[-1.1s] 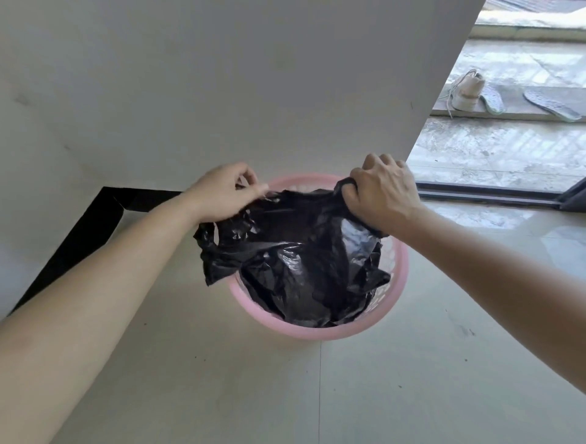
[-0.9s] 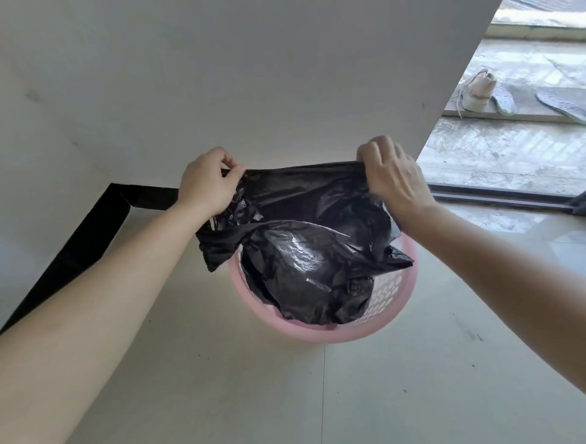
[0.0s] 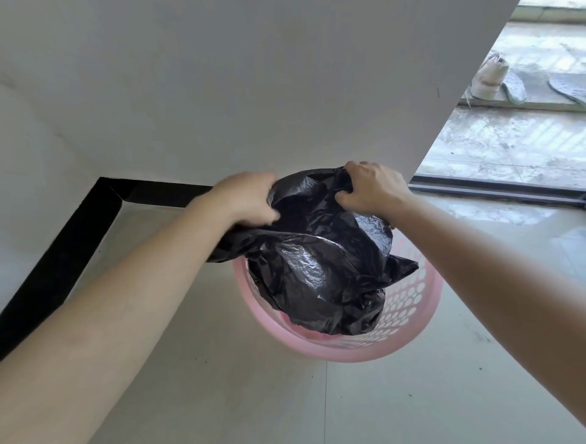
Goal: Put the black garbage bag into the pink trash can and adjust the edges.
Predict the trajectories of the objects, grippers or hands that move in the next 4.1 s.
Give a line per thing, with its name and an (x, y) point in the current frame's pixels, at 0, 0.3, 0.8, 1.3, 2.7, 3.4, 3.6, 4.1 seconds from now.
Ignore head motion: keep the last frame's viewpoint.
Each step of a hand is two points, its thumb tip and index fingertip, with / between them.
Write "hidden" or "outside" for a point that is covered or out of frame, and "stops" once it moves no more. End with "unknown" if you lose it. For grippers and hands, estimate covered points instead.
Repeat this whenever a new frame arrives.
black garbage bag: (316, 249) (294, 237) (286, 226) (287, 208) (294, 215) (305, 220) (303, 216) (304, 209)
pink trash can: (336, 273) (294, 254) (286, 245) (290, 248) (300, 242) (305, 241) (301, 237) (303, 231)
left hand: (276, 208)/(273, 188) (231, 189)/(243, 170) (240, 178)/(227, 156) (349, 263)/(344, 266) (278, 255)/(270, 250) (252, 272)/(242, 265) (239, 216)/(207, 205) (227, 231)/(227, 226)
right hand: (339, 192)/(352, 181) (343, 198)/(345, 185) (359, 187)/(364, 184) (384, 202)/(385, 193) (390, 189)/(386, 173) (330, 289)/(329, 280) (326, 289)/(336, 285) (364, 282)/(354, 217)

